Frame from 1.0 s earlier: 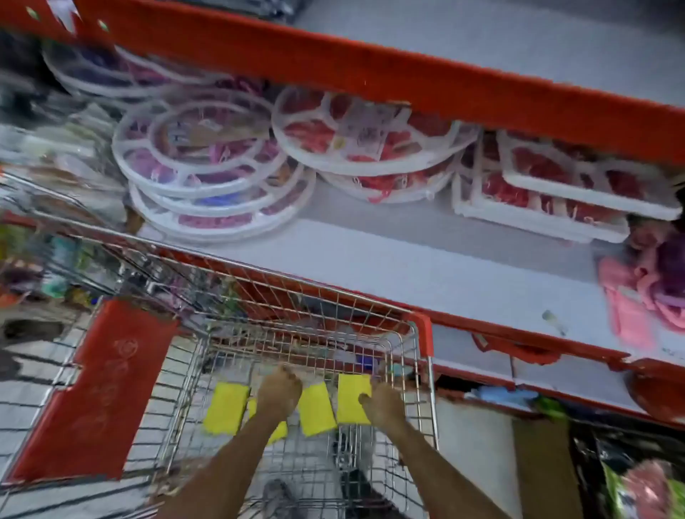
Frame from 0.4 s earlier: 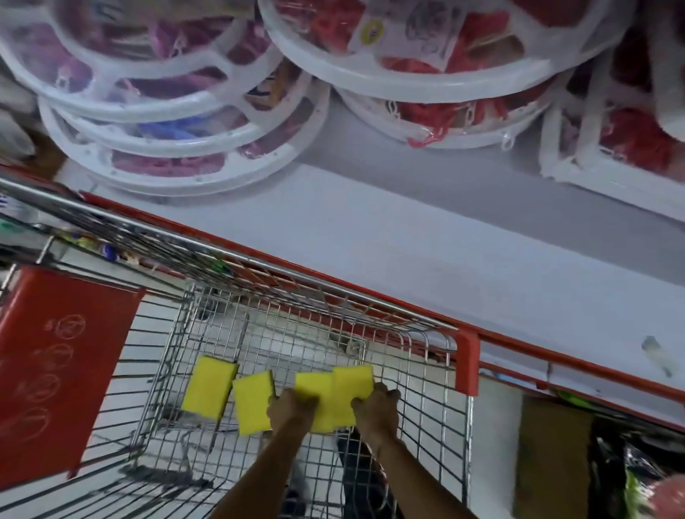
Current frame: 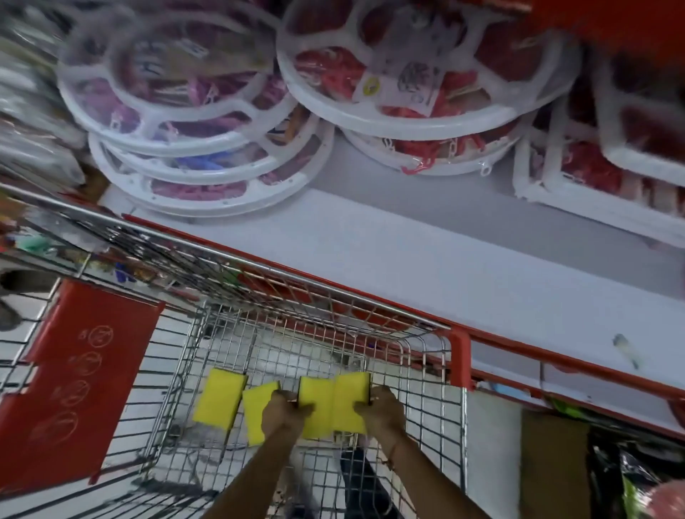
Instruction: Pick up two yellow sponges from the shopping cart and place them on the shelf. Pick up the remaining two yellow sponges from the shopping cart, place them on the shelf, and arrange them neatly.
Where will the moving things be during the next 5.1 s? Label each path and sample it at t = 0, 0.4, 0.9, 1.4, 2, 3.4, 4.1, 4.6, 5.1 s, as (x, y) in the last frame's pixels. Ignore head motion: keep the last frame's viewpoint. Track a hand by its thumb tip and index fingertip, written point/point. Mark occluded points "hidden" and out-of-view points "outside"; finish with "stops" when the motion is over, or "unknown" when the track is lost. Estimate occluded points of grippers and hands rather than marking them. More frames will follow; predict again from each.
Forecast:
yellow sponge: (316, 407) (307, 378) (336, 263) outside outside hidden hidden outside outside
yellow sponge: (351, 401) (357, 378) (440, 294) hidden outside hidden hidden outside outside
yellow sponge: (219, 398) (219, 398) (219, 398) (219, 398) (219, 398) (219, 398) (243, 404) (299, 365) (424, 234)
yellow sponge: (260, 412) (260, 412) (260, 412) (260, 412) (260, 412) (260, 412) (281, 423) (345, 395) (606, 313)
left hand: (317, 406)/(296, 403) (295, 381)/(291, 375) (314, 246)/(311, 240) unknown
right hand: (352, 403)/(366, 397) (367, 390)/(377, 377) (470, 307)/(474, 280) unknown

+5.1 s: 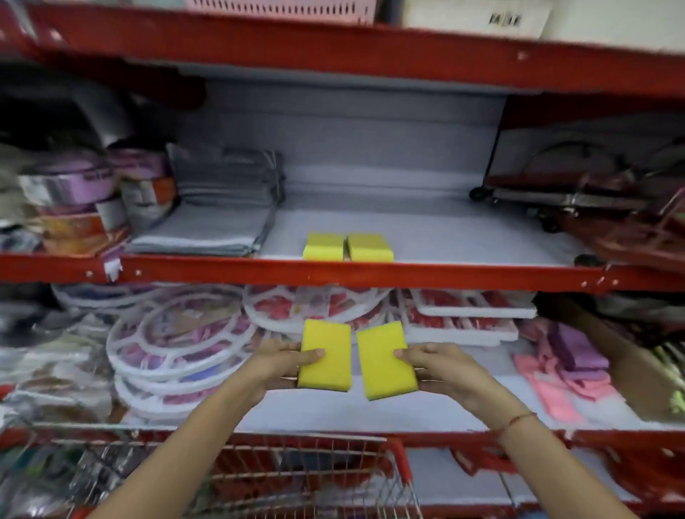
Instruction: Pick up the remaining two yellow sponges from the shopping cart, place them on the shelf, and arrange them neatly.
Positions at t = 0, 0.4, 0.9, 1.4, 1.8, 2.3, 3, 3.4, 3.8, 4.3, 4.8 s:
yellow sponge: (323, 247) (323, 247) (323, 247) (323, 247) (331, 244) stops
yellow sponge: (325, 355) (389, 241) (426, 234) (422, 241) (422, 241) (422, 241) (422, 241) (420, 242) stops
yellow sponge: (386, 361) (447, 244) (466, 239) (467, 244) (467, 244) (467, 244) (467, 244) (467, 244) (467, 244) (467, 244) (461, 245)
left hand: (324, 356)/(319, 356) (385, 236)/(373, 240) (428, 228)/(403, 230) (353, 214)/(354, 217) (343, 243)/(337, 229) (348, 242)/(341, 234) (351, 243)/(341, 234) (372, 243)/(360, 239) (374, 246)/(364, 239) (377, 245)/(364, 233) (413, 248)/(403, 238)
right hand: (396, 354)/(393, 357) (457, 241)/(451, 247) (469, 234)/(477, 238) (408, 215)/(402, 208) (367, 241)/(371, 251) (366, 243)/(364, 241) (369, 242)/(366, 236) (421, 238)/(422, 247) (412, 248)/(412, 249) (417, 239)/(417, 244) (460, 246)/(465, 260)

